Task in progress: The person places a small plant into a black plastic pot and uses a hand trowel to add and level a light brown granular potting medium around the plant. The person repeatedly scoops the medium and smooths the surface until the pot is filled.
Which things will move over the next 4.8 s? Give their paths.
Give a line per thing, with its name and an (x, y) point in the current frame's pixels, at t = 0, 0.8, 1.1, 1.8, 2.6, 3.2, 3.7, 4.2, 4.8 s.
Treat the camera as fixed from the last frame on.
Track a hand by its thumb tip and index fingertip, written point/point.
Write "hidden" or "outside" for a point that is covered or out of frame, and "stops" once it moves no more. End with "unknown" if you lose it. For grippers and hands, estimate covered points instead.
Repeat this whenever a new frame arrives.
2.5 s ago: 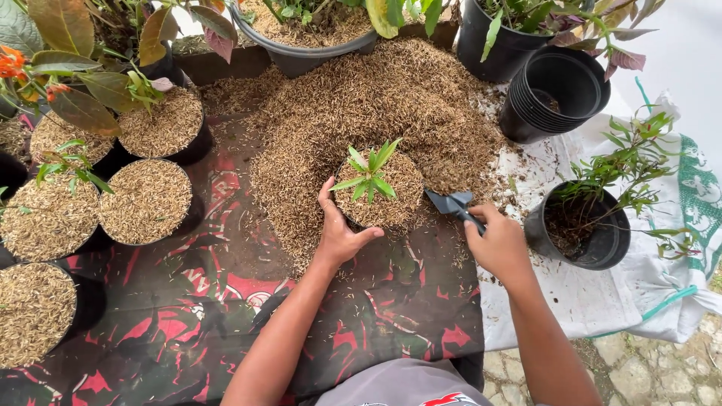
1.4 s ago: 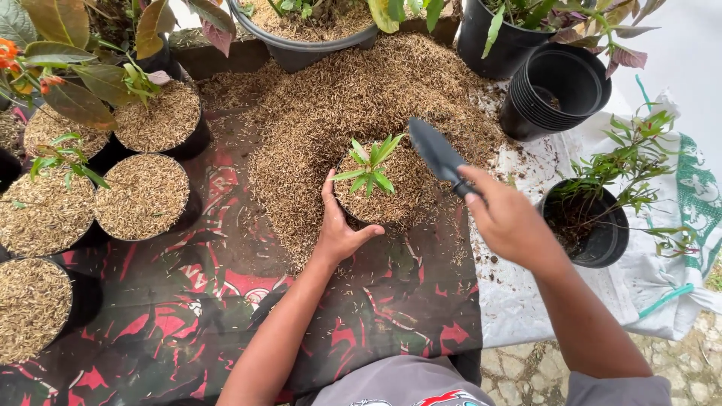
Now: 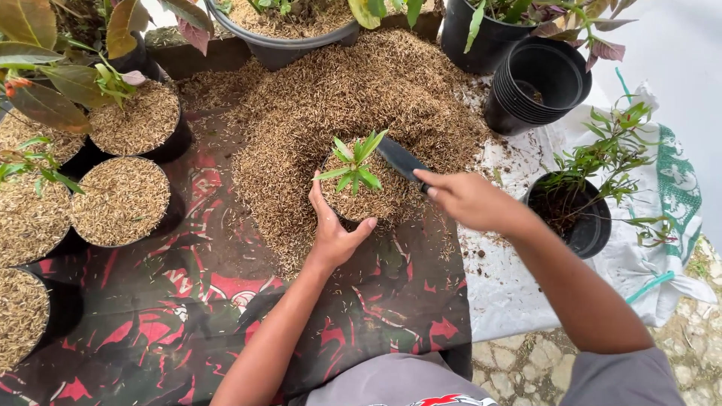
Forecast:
dark hand trowel: (406, 164) (397, 161) (397, 166) (405, 174) (413, 157) (399, 172) (409, 176) (435, 168) (440, 97)
left hand: (377, 224)/(316, 174) (365, 222)/(324, 158) (365, 220)/(320, 152) (396, 225)/(320, 192) (368, 227)/(329, 160) (366, 228)/(330, 152) (385, 228)/(318, 176) (316, 182)/(307, 149) (368, 256)/(339, 221)
right hand: (436, 194)/(418, 180) (426, 183)/(408, 172) (431, 180)/(409, 172) (434, 209)/(412, 186) (448, 185)/(426, 172) (431, 194)/(407, 183) (444, 207)/(421, 186) (406, 221)/(420, 214) (399, 155)/(415, 148)

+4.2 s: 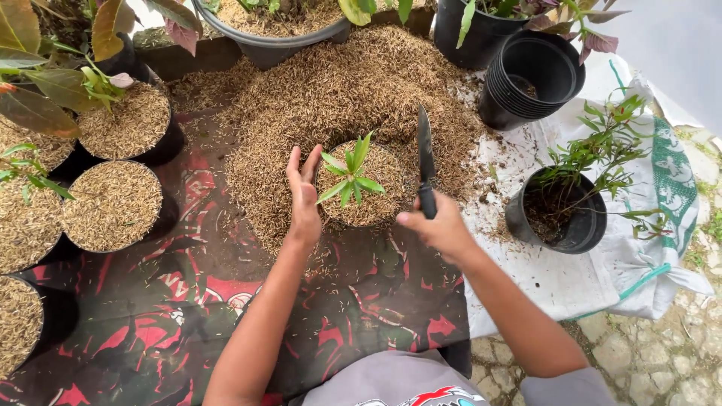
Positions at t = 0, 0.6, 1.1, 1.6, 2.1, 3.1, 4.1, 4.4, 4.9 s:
dark hand trowel: (426, 164) (431, 92) (441, 161) (425, 177) (441, 183) (400, 170) (386, 155) (379, 152) (369, 150)
left hand: (305, 180)/(297, 147) (361, 253)/(331, 218) (373, 230)/(305, 166) (387, 183)/(368, 159) (367, 166)/(369, 166) (390, 228)/(304, 170) (379, 225)/(306, 170) (375, 225)/(304, 166) (372, 226)/(301, 165)
right hand: (398, 217)/(413, 210) (391, 151)/(406, 144) (449, 205)/(459, 188) (438, 205)/(438, 193) (460, 215)/(459, 197) (427, 210)/(413, 187) (417, 187)/(401, 168) (417, 168)/(404, 158) (407, 156)/(391, 153)

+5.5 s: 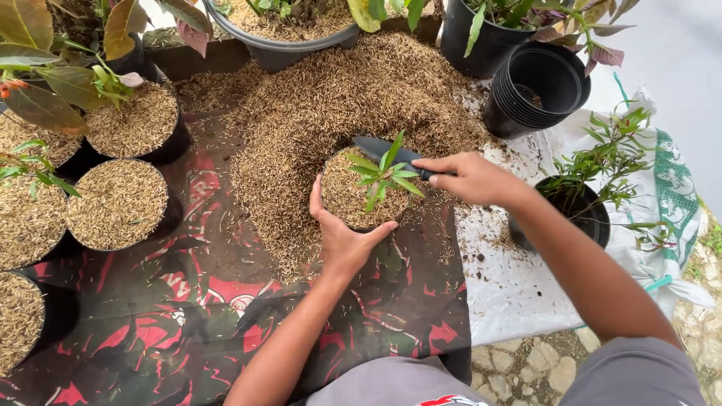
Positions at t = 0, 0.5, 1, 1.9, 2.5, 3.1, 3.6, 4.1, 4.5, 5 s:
dark hand trowel: (397, 158) (403, 179) (447, 237) (456, 192) (454, 161) (417, 187) (422, 182) (417, 173) (406, 166) (404, 165)
left hand: (395, 227)/(311, 181) (380, 240)/(316, 168) (384, 232)/(318, 177) (389, 230)/(326, 179) (392, 236)/(314, 182) (401, 236)/(319, 185) (396, 231)/(322, 179) (376, 231)/(324, 162) (375, 232)/(327, 159) (370, 232)/(329, 157)
right hand: (433, 175)/(413, 161) (428, 212)/(417, 197) (480, 263)/(470, 247) (481, 223)/(475, 204) (481, 203)/(473, 180) (433, 228)/(424, 200) (449, 209)/(428, 186) (443, 195)/(425, 181) (435, 184)/(416, 173) (438, 181)/(418, 167)

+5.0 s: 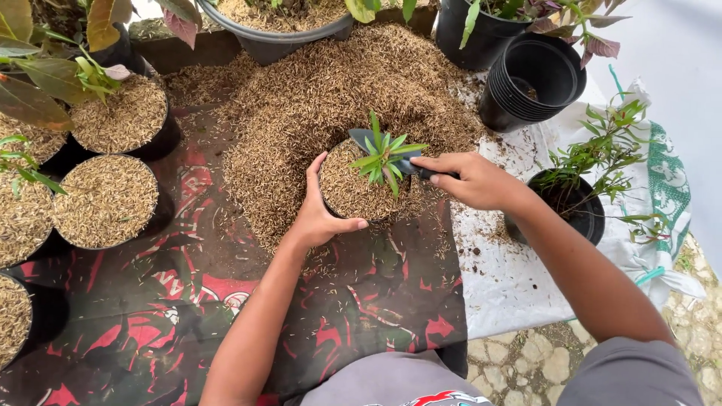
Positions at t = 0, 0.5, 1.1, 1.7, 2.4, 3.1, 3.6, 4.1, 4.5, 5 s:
dark hand trowel: (399, 159) (410, 172) (413, 182) (380, 202) (367, 215) (433, 211) (411, 194) (429, 168) (404, 166) (400, 148)
left hand: (366, 227)/(323, 152) (393, 223)/(319, 174) (400, 224)/(316, 181) (346, 182)/(324, 157) (333, 227)/(314, 173) (379, 235)/(313, 168) (405, 230)/(321, 193) (356, 221)/(317, 155) (367, 233)/(316, 160) (364, 230)/(321, 154)
right hand: (434, 175)/(414, 162) (438, 196)/(422, 184) (435, 223)/(422, 197) (424, 227)/(398, 206) (413, 237)/(385, 218) (480, 245)/(456, 221) (426, 243)/(415, 210) (465, 196)/(446, 175) (435, 188)/(416, 173) (440, 165)/(418, 150)

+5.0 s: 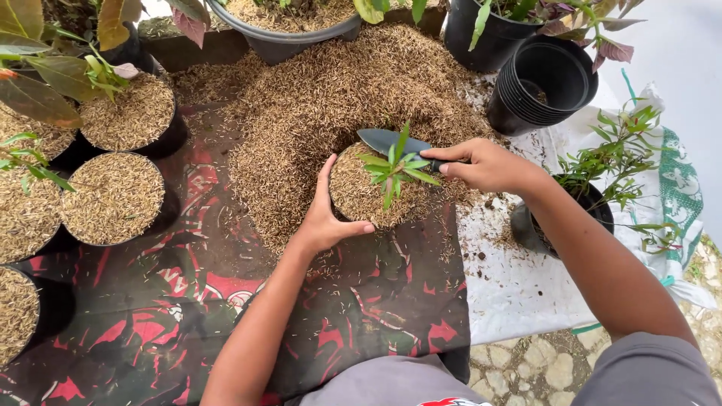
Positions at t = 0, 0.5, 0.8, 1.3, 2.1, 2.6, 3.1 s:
dark hand trowel: (406, 150) (397, 153) (388, 155) (381, 157) (414, 179) (432, 196) (434, 188)
left hand: (369, 231)/(327, 154) (375, 232)/(325, 154) (386, 236)/(325, 157) (384, 238)/(325, 163) (381, 244)/(325, 165) (321, 207)/(320, 178) (328, 203)/(317, 181)
right hand: (446, 168)/(425, 152) (439, 170)/(421, 158) (430, 167)/(414, 161) (430, 158)/(410, 155) (445, 208)/(427, 187) (444, 233)/(439, 213) (420, 200)/(415, 181)

